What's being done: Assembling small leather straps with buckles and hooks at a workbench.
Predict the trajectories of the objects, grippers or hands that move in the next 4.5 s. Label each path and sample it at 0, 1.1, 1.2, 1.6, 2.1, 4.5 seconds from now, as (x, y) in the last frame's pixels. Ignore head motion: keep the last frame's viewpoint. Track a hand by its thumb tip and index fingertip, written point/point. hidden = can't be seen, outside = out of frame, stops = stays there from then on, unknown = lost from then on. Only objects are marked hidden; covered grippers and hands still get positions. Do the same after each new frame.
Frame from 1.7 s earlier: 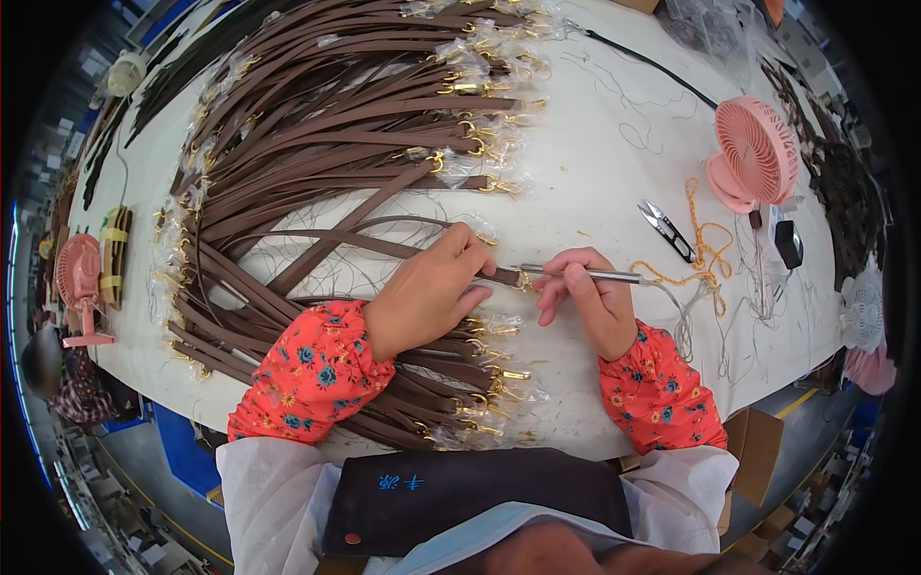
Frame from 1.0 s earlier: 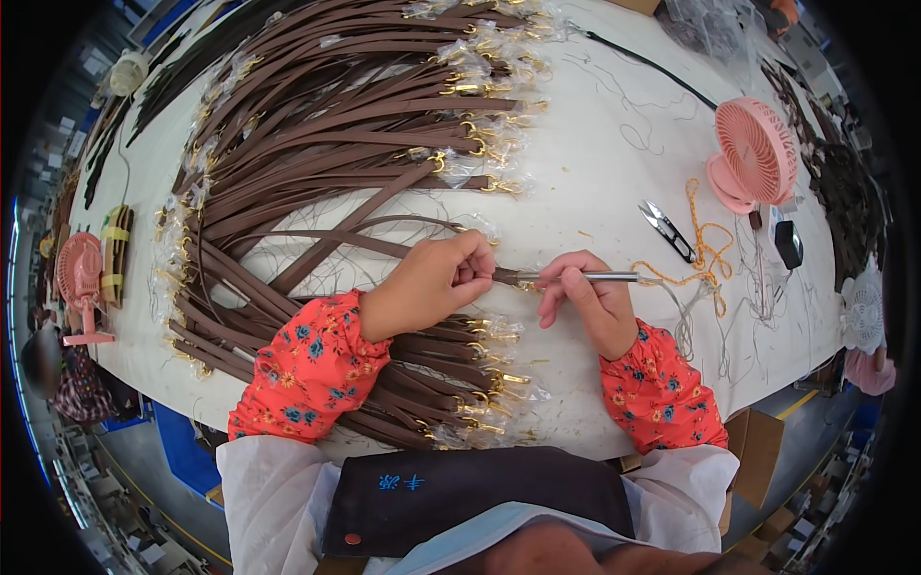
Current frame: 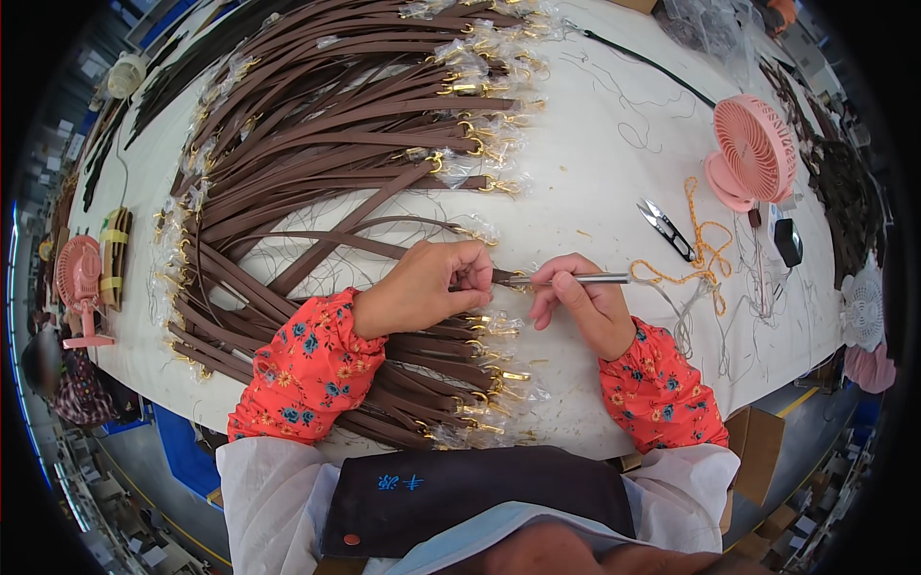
left hand: (486, 301)/(477, 288) (484, 291)/(475, 278) (482, 288)/(472, 276) (489, 298)/(483, 279) (500, 293)/(498, 269) (489, 297)/(486, 289)

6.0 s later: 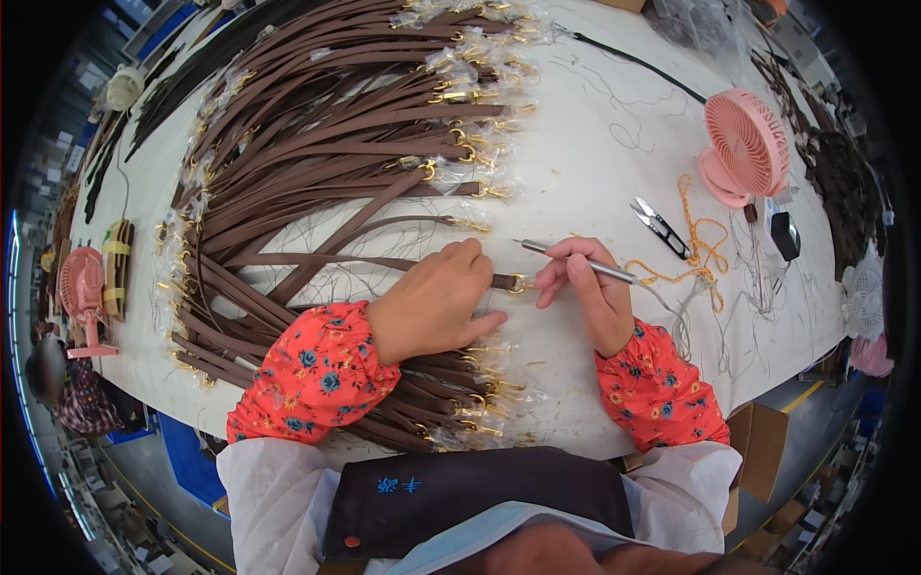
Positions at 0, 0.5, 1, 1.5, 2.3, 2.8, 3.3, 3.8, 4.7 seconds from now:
silver corded heat pen: hidden (572, 268) (574, 264) (559, 260) (546, 265) (566, 259) (568, 277) stops
left hand: (492, 308)/(481, 284) (481, 294)/(474, 282) (495, 307)/(477, 290) (483, 295)/(478, 278) (489, 295)/(496, 281) (489, 291)/(487, 283) (494, 285)/(489, 280) unknown

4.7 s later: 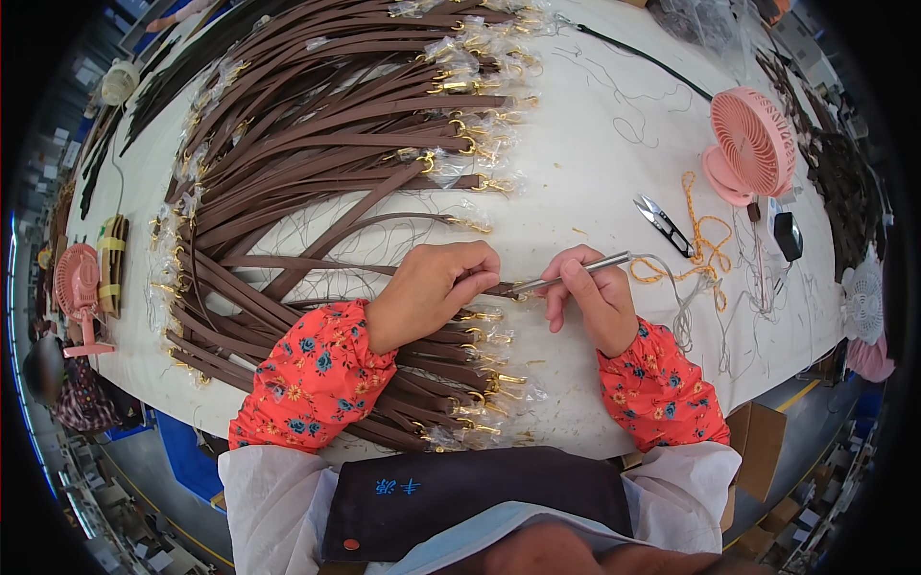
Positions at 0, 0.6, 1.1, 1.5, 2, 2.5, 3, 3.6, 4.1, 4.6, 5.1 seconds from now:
silver corded heat pen: (568, 275) (570, 275) (568, 274) (573, 272) (562, 283) (564, 280) (570, 280) (575, 250) (562, 270) stops
brown leather strap with gold hooks: hidden (347, 266) (347, 265) (346, 268) (329, 285) stops
brown leather strap with gold hooks: (363, 221) (363, 221) (363, 221) (363, 221) (426, 232) (358, 269) stops
right hand: (569, 260)/(545, 283) (570, 264)/(547, 281) (567, 262)/(545, 280) (570, 267)/(559, 271) (552, 288)/(533, 288) (545, 295)/(531, 274) (557, 305)/(541, 270) (566, 247)/(543, 233) (549, 262)/(528, 275) (543, 264)/(521, 276) (541, 264)/(520, 277)

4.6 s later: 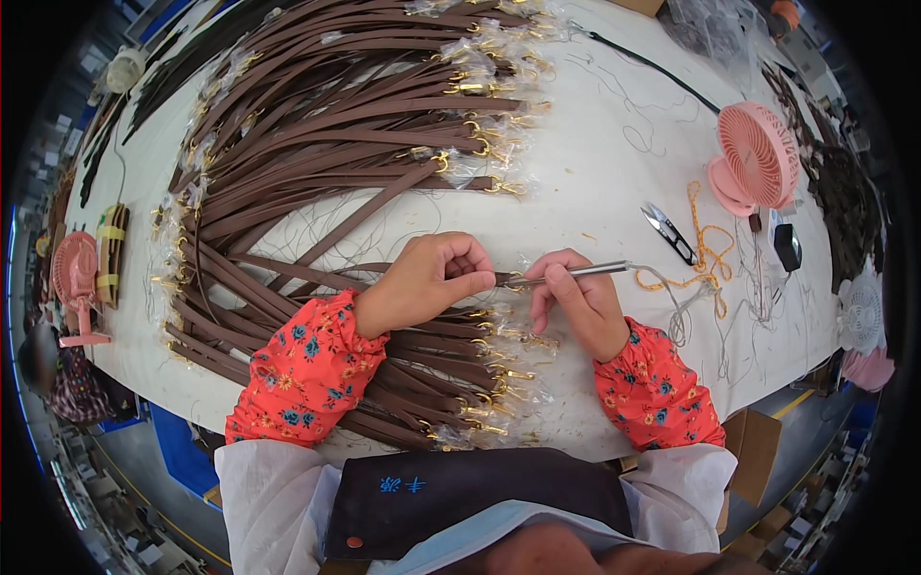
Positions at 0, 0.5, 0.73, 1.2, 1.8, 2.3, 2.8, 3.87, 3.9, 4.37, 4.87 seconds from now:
left hand: (487, 282)/(484, 278) (493, 284)/(486, 280) (483, 264)/(481, 251) (483, 280)/(480, 275) (482, 289)/(479, 284) (484, 290)/(480, 285) (470, 277)/(478, 265) (475, 288)/(469, 279) (476, 288)/(469, 280) (479, 298)/(474, 280) (481, 293)/(475, 285)
right hand: (552, 267)/(530, 279) (551, 267)/(528, 280) (555, 266)/(531, 277) (553, 266)/(529, 277) (550, 267)/(529, 277) (551, 268)/(528, 278) (563, 264)/(540, 261) (560, 263)/(537, 255) (561, 262)/(537, 256) (566, 256)/(539, 261) (567, 257)/(540, 264)

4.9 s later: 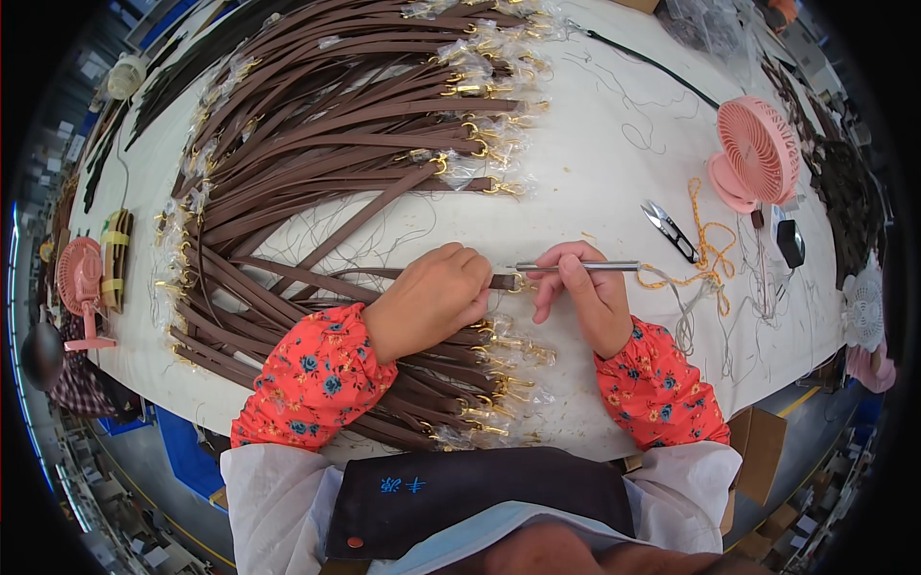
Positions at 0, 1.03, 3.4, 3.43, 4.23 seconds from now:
silver corded heat pen: (573, 266) (565, 275) (568, 268) (570, 266) (553, 285)
brown leather strap with gold hooks: (367, 270) (368, 270) (364, 272) (363, 272) (398, 281)
brown leather strap with gold hooks: (351, 224) (351, 224) (351, 224) (351, 224) (414, 192)
left hand: (482, 294)/(475, 286) (481, 293)/(472, 283) (481, 289)/(480, 280) (482, 295)/(482, 285) (406, 215)/(408, 186)
right hand: (567, 257)/(540, 264) (551, 268)/(529, 280) (559, 263)/(536, 271) (560, 262)/(537, 268) (539, 295)/(526, 289)

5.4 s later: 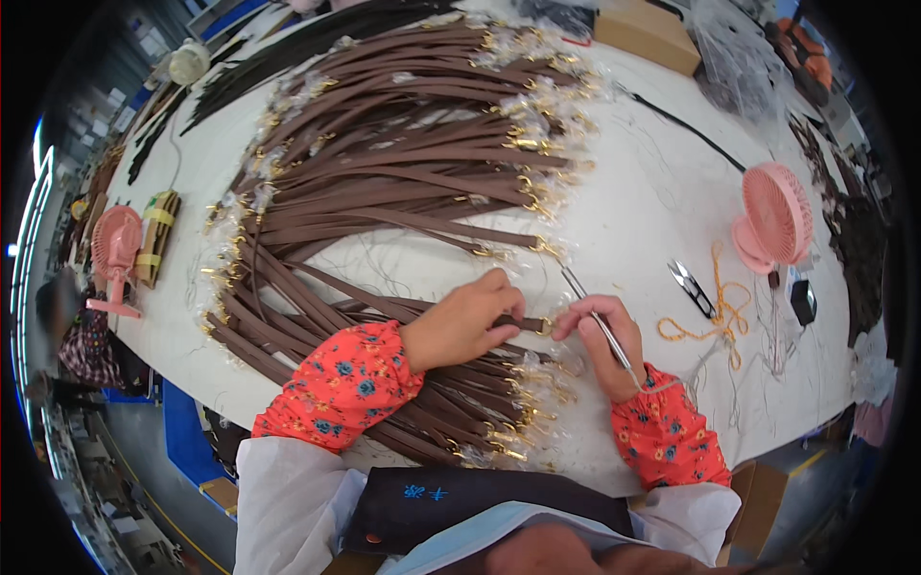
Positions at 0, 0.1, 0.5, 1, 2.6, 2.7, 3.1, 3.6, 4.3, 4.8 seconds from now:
brown leather strap with gold hooks: (389, 306) (383, 304) (370, 301) (385, 309) (395, 307) stops

